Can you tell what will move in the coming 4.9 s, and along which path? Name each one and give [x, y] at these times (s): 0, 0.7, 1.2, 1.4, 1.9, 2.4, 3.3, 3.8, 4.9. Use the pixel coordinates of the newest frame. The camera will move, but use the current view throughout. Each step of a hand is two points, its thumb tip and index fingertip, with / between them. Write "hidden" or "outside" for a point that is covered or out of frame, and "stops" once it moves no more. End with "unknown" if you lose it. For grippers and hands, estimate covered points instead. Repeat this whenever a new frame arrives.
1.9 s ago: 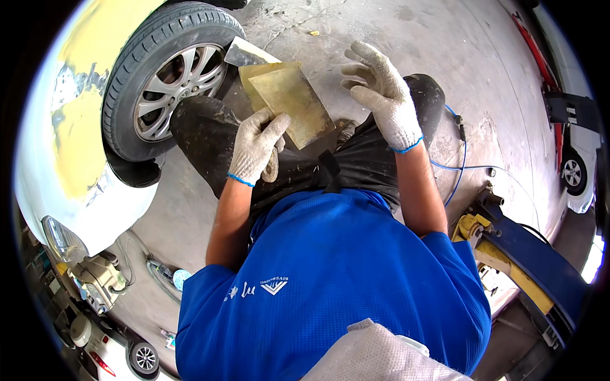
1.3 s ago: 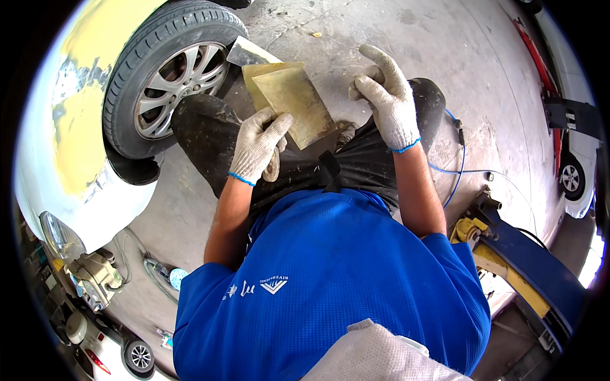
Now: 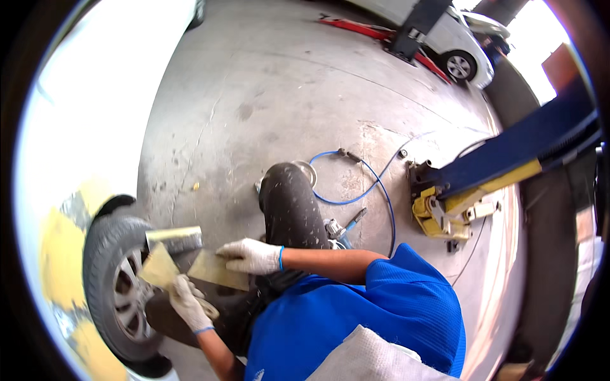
triangular putty knife with wooden handle: [163, 273] [182, 252] [184, 261] [184, 259] [175, 276] [216, 267] [217, 266] [197, 276] [202, 284]
flat rectangular filler spreader: [219, 270] [215, 269] [216, 277] [217, 274] [260, 233] [250, 254] [250, 243] [235, 242] [223, 257]
left hand: [177, 277]/[185, 280] [192, 258]/[197, 264] [196, 266]/[199, 276] [191, 265]/[198, 274] [187, 288]/[176, 276] [215, 278]/[221, 282] [219, 272]/[221, 275] [198, 281]/[206, 286] [198, 285]/[211, 295]
right hand: [230, 267]/[219, 252] [229, 278]/[224, 270] [228, 285]/[225, 279] [230, 280]/[227, 274] [248, 208]/[240, 214] [236, 251]/[251, 258] [234, 253]/[244, 264] [231, 229]/[227, 220] [216, 239]/[212, 234]

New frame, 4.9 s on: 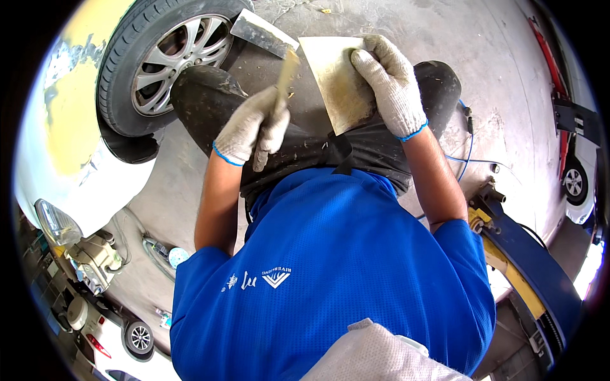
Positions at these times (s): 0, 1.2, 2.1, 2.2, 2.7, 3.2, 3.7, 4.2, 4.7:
triangular putty knife with wooden handle: [283, 88] [294, 89] [280, 87] [320, 116] [294, 85] [279, 68] [294, 74] [307, 83] [316, 109]
flat rectangular filler spreader: [340, 81] [321, 59] [350, 99] [359, 74] [350, 101] [360, 88] [355, 70] [352, 74] [338, 81]
left hand: [277, 86]/[281, 107] [296, 102]/[291, 108] [284, 100]/[295, 101] [316, 123]/[320, 122] [296, 98]/[305, 106] [295, 92]/[296, 89] [309, 104]/[311, 100] [322, 112]/[322, 111] [334, 127]/[333, 128]
right hand: [355, 56]/[351, 50] [338, 66]/[333, 56] [358, 80]/[352, 68] [375, 56]/[369, 43] [357, 70]/[347, 63] [374, 69]/[368, 69] [372, 57]/[369, 57] [365, 56]/[367, 56] [355, 62]/[357, 59]

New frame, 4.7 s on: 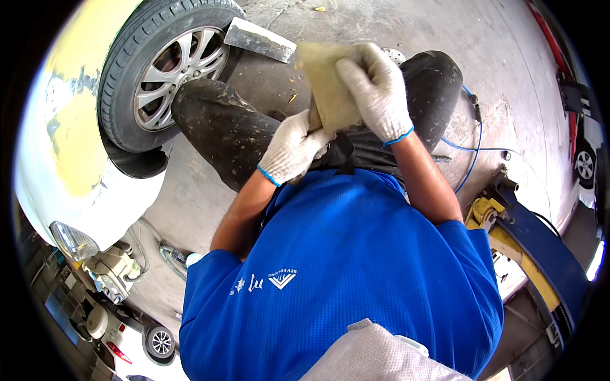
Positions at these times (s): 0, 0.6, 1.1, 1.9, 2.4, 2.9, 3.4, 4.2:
triangular putty knife with wooden handle: [314, 114] [310, 99] [317, 108] [313, 96] [311, 95] [307, 117] [311, 109] [299, 86]
flat rectangular filler spreader: [331, 85] [346, 78] [340, 82] [359, 73] [351, 76] [322, 101] [327, 89] [337, 94]
left hand: [332, 130]/[332, 131] [337, 127]/[334, 120] [343, 138]/[341, 129] [333, 134]/[332, 129] [332, 125]/[330, 120] [327, 136]/[324, 125] [325, 130]/[317, 118] [319, 116]/[320, 106]
right hand: [346, 63]/[348, 60] [355, 63]/[362, 49] [349, 65]/[356, 51] [365, 55]/[371, 41] [357, 60]/[364, 46] [330, 92]/[330, 72] [336, 74]/[333, 57] [346, 86]/[346, 67]

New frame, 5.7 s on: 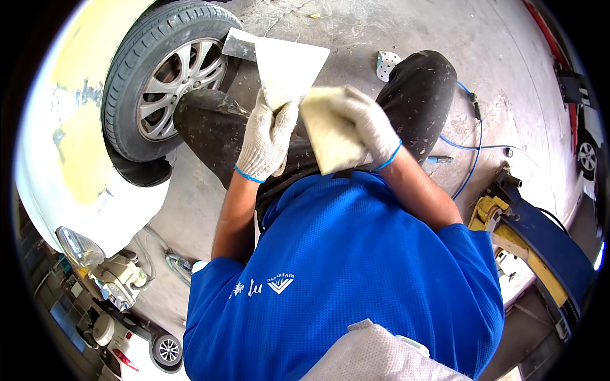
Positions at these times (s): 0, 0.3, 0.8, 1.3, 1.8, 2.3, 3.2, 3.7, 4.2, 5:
triangular putty knife with wooden handle: [285, 83] [262, 79] [274, 78] [259, 62] [300, 77] [298, 93] [286, 92] [299, 99] [289, 89] [305, 94]
flat rectangular filler spreader: [335, 130] [354, 98] [318, 154] [350, 100] [363, 43] [344, 66] [369, 69] [334, 82] [344, 74] [337, 79]
left hand: [289, 103]/[291, 92] [262, 99]/[276, 97] [171, 71]/[196, 76] [271, 82]/[275, 76] [306, 106]/[308, 108] [288, 115]/[287, 105] [296, 121]/[293, 106] [312, 129]/[313, 117] [306, 120]/[307, 109] [317, 126]/[318, 115]
right hand: [339, 95]/[338, 90] [360, 71]/[348, 64] [316, 141]/[315, 137] [352, 77]/[352, 77] [361, 46]/[356, 34] [347, 65]/[340, 49] [374, 49]/[369, 42] [332, 68]/[335, 61] [346, 61]/[343, 55] [338, 64]/[337, 54]

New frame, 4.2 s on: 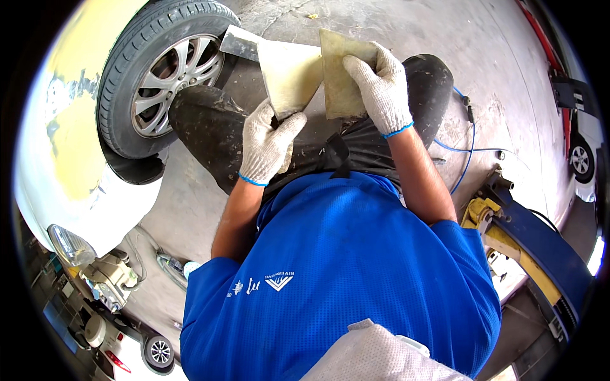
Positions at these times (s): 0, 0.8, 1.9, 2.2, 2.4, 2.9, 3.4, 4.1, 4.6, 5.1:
triangular putty knife with wooden handle: [290, 87] [305, 92] [267, 82] [259, 83] [261, 77] [254, 56] [253, 77] [305, 83] [301, 53] [302, 46]
flat rectangular filler spreader: [345, 74] [338, 79] [364, 54] [387, 87] [465, 101] [342, 125] [316, 140] [372, 139] [365, 121] [358, 121]
left hand: [305, 119]/[307, 107] [316, 125]/[317, 114] [279, 113]/[281, 100] [272, 110]/[273, 99] [272, 104]/[272, 98] [263, 74]/[277, 64] [265, 72]/[262, 61] [210, 58]/[205, 77] [241, 59]/[248, 66] [225, 69]/[236, 79]
right hand: [348, 61]/[345, 55] [340, 63]/[339, 54] [368, 40]/[368, 33] [386, 69]/[384, 65] [466, 86]/[467, 82] [348, 109]/[337, 105] [317, 133]/[303, 121] [379, 138]/[372, 129] [377, 123]/[367, 106] [368, 120]/[362, 108]

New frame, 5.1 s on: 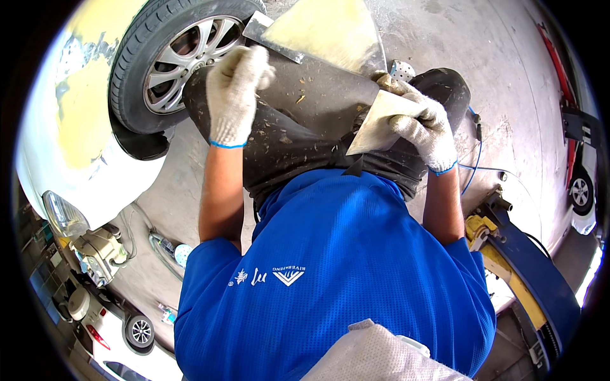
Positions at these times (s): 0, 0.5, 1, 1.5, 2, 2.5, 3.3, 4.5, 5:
triangular putty knife with wooden handle: [335, 41] [309, 57] [296, 50] [325, 58] [303, 86] [325, 107] [320, 73] [324, 82] [303, 76]
flat rectangular filler spreader: [381, 123] [362, 138] [354, 137] [312, 80] [380, 56] [365, 85] [292, 101] [373, 65] [373, 50]
left hand: [256, 51]/[264, 63] [348, 102]/[347, 94] [331, 66]/[346, 56] [332, 106]/[330, 103] [313, 110]/[316, 108] [313, 116]/[309, 90] [317, 101]/[318, 102] [325, 108]/[328, 104] [314, 106]/[311, 98]
right hand: [391, 124]/[386, 111] [370, 143]/[361, 125] [362, 131]/[351, 111] [343, 98]/[329, 75] [385, 63]/[384, 54] [375, 89]/[369, 81] [328, 111]/[309, 96] [377, 79]/[374, 56] [378, 66]/[380, 48]

